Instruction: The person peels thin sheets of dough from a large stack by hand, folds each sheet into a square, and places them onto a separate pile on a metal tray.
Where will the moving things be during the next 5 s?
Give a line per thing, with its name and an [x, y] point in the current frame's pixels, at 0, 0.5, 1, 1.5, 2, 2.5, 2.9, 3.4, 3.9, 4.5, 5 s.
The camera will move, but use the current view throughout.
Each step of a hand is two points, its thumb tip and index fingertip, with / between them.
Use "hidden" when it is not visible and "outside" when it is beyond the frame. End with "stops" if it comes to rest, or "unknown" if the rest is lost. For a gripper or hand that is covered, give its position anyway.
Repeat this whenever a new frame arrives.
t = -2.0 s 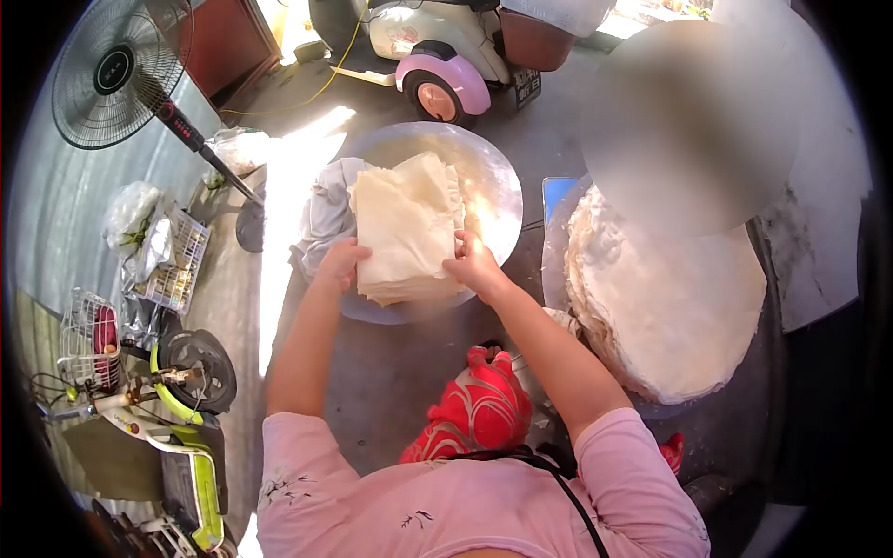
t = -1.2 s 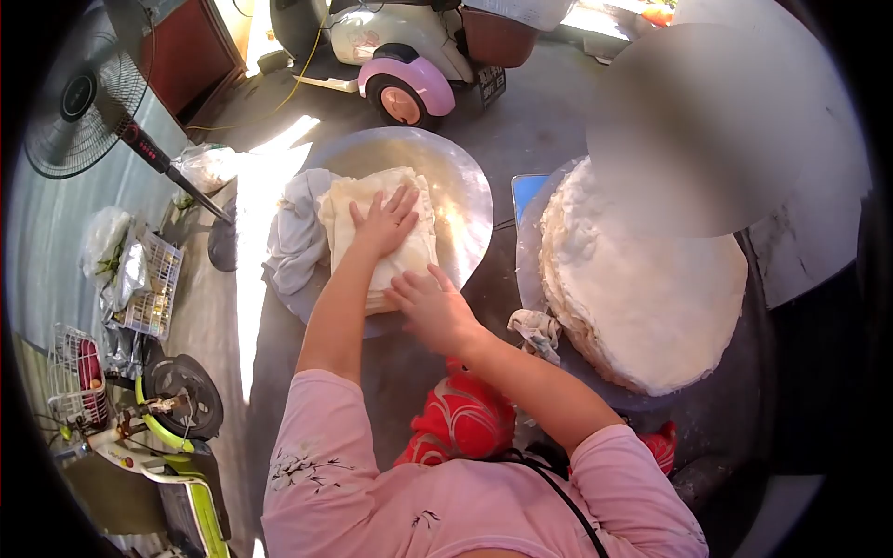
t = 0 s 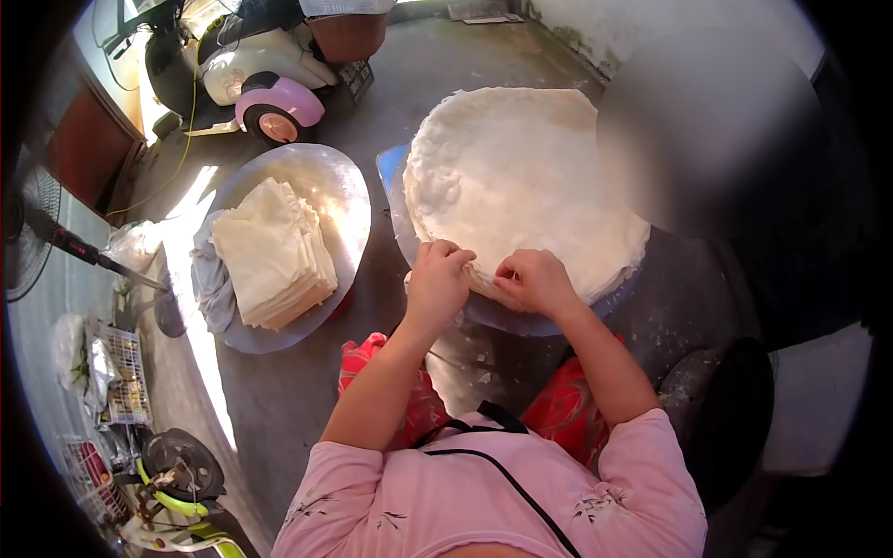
thin dough sheet: [525, 193] [524, 192] [522, 180] [535, 173] [555, 180] [710, 120] [664, 205] [581, 221] [552, 253] [529, 236] [514, 240]
left hand: [459, 265]/[472, 257] [468, 285]/[486, 270] [475, 275]/[475, 250] [480, 277]/[480, 257] [480, 274]/[479, 262] [581, 311]/[562, 231] [593, 235]/[595, 215] [480, 263]/[507, 250] [459, 302]/[465, 297] [452, 339]/[431, 269] [423, 288]/[414, 275]
right hand: [502, 280]/[505, 277] [516, 255]/[519, 255] [523, 228]/[530, 224] [478, 199]/[473, 165] [610, 110]/[603, 125] unknown

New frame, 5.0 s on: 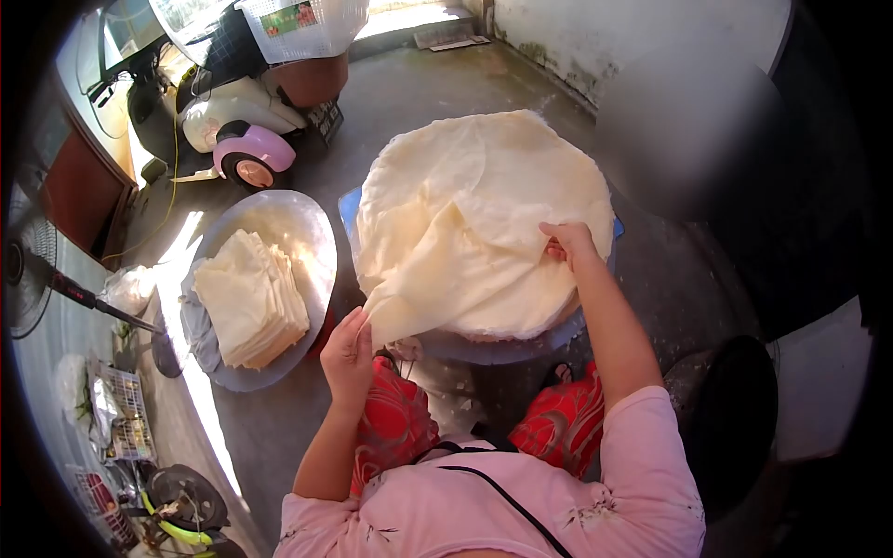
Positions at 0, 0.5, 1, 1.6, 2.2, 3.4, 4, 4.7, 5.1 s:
thin dough sheet: [467, 272] [447, 246] [497, 163] [496, 221] [488, 224] [467, 242] [495, 238] stops
left hand: [369, 329]/[361, 316] [270, 269]/[282, 258] [324, 190]/[332, 189] [410, 255]/[396, 216] [551, 307]/[544, 277] [386, 263]/[374, 266] [530, 274]/[523, 263] [500, 246]/[486, 217] [487, 228]/[471, 202]
right hand: [541, 227]/[548, 229] [648, 140]/[637, 143] [670, 197]/[660, 189] [619, 261]/[613, 262] [538, 234]/[547, 234] [475, 291]/[471, 267] [526, 238]/[537, 230] [516, 266]/[519, 267] [522, 266]/[521, 269]

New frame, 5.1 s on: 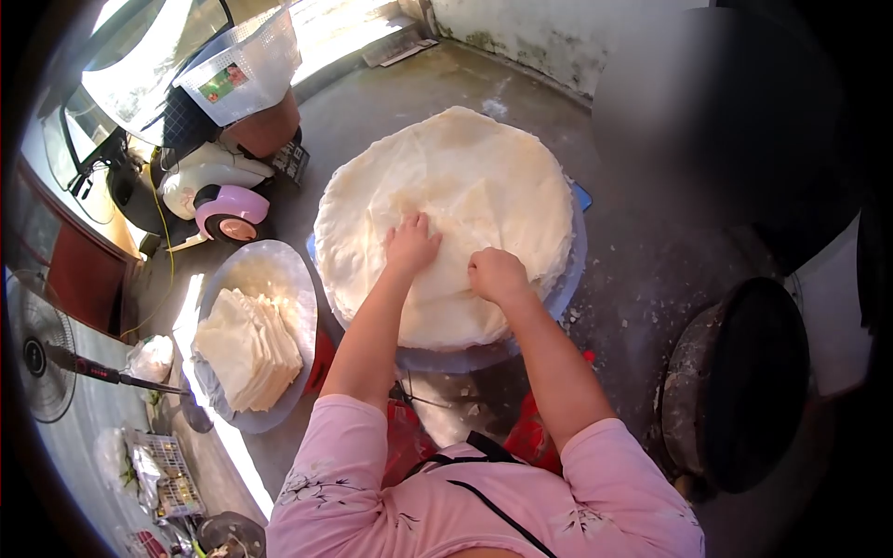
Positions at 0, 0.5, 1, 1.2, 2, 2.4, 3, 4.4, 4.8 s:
thin dough sheet: [449, 244] [446, 240] [247, 244] [183, 286] [231, 341] stops
thin dough sheet: [449, 153] [449, 153] [449, 153] [449, 153] [449, 153] [449, 153] [449, 153] [449, 153] [422, 226]
left hand: [436, 236]/[418, 214] [425, 243]/[422, 243] [208, 252]/[221, 230] [159, 313]/[168, 291] [221, 374]/[223, 367] [226, 377]/[229, 375] [228, 355]/[227, 351] [317, 315]/[324, 298] [407, 325]/[415, 312]
right hand: [474, 268]/[477, 270] [476, 235]/[486, 221] [430, 249]/[429, 249] [425, 261]/[423, 260] [425, 269]/[423, 269] [422, 271]/[419, 274] [421, 269]/[418, 273] [417, 245]/[419, 242] [411, 174]/[425, 170]

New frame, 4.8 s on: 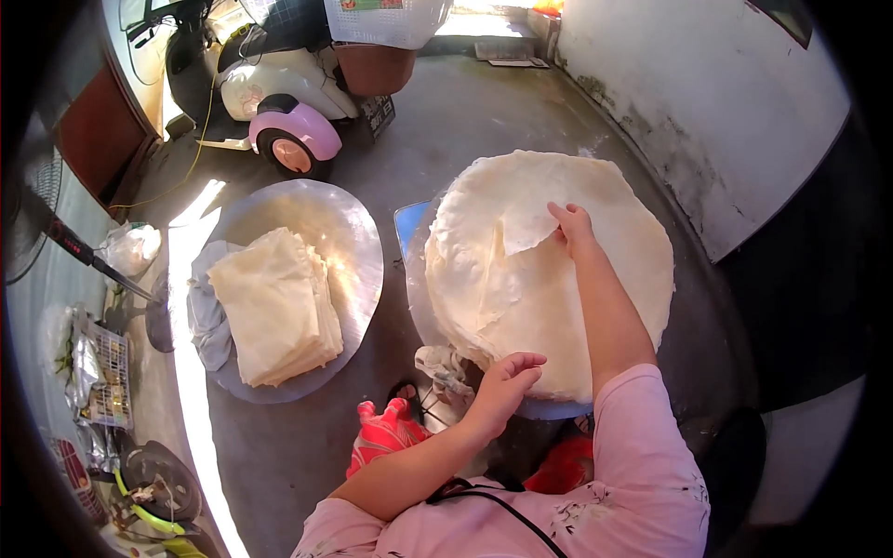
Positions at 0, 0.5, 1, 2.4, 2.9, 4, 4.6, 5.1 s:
thin dough sheet: [550, 265] [601, 274] [746, 438] [576, 283] [565, 292] [561, 313] [552, 310] [532, 315]
left hand: [539, 373]/[544, 360] [506, 333]/[541, 353] [575, 419]/[602, 394] [433, 277]/[457, 280] [438, 331]/[431, 330] [621, 386]/[611, 352] [591, 372]/[588, 336] [574, 394]/[568, 355]
right hand: [553, 206]/[563, 207] [695, 266]/[689, 242] unknown

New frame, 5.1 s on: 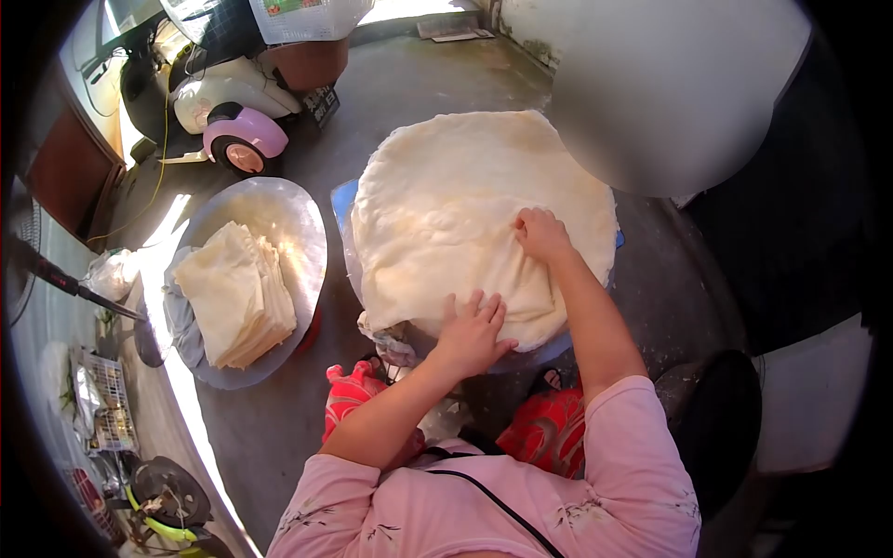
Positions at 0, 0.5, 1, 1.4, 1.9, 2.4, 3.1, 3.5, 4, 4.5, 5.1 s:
thin dough sheet: [463, 268] [454, 277] [469, 286] [497, 274] [509, 276] [506, 276] [511, 270] [500, 271] [269, 326] [204, 294] [191, 301]
left hand: [511, 342]/[500, 303] [375, 274]/[355, 253] [385, 263]/[391, 263] [535, 287]/[528, 286] [488, 302]/[486, 257] [486, 286]/[482, 259] [472, 279]/[447, 248] [468, 261]/[469, 250] [249, 301]/[262, 271] [201, 321]/[203, 313] [211, 301]/[202, 281]
right hand: [520, 231]/[520, 226] [499, 300]/[500, 268] [488, 307]/[483, 286] [544, 259]/[538, 253] [545, 273]/[535, 260] [514, 303]/[510, 302] [530, 277]/[533, 262] [536, 287]/[544, 268] [348, 300]/[349, 267] [256, 308]/[255, 277] [237, 328]/[230, 320]

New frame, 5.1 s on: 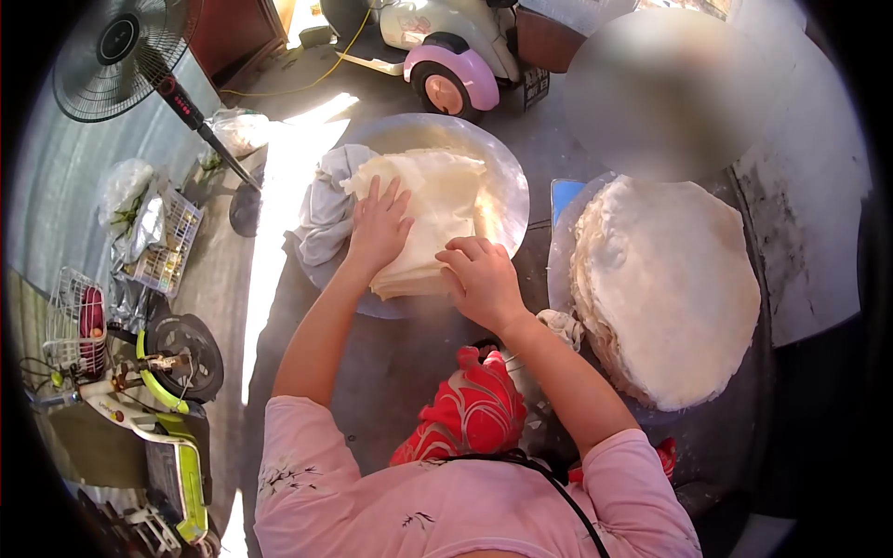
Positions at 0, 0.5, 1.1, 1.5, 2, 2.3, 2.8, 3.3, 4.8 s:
left hand: [402, 219]/[405, 195] [426, 266]/[421, 252] [409, 295]/[383, 264] [392, 262]/[383, 240] [398, 246]/[396, 224] [421, 209]/[423, 181] [420, 212]/[415, 185] [553, 312]/[565, 291] [601, 360]/[617, 317]
right hand: [450, 270]/[446, 258] [461, 255]/[448, 253] [456, 222]/[461, 220] [474, 256]/[476, 256] [448, 270]/[441, 251] [438, 290]/[433, 268] [471, 303]/[465, 280] [631, 343]/[632, 339] [694, 278]/[696, 279]

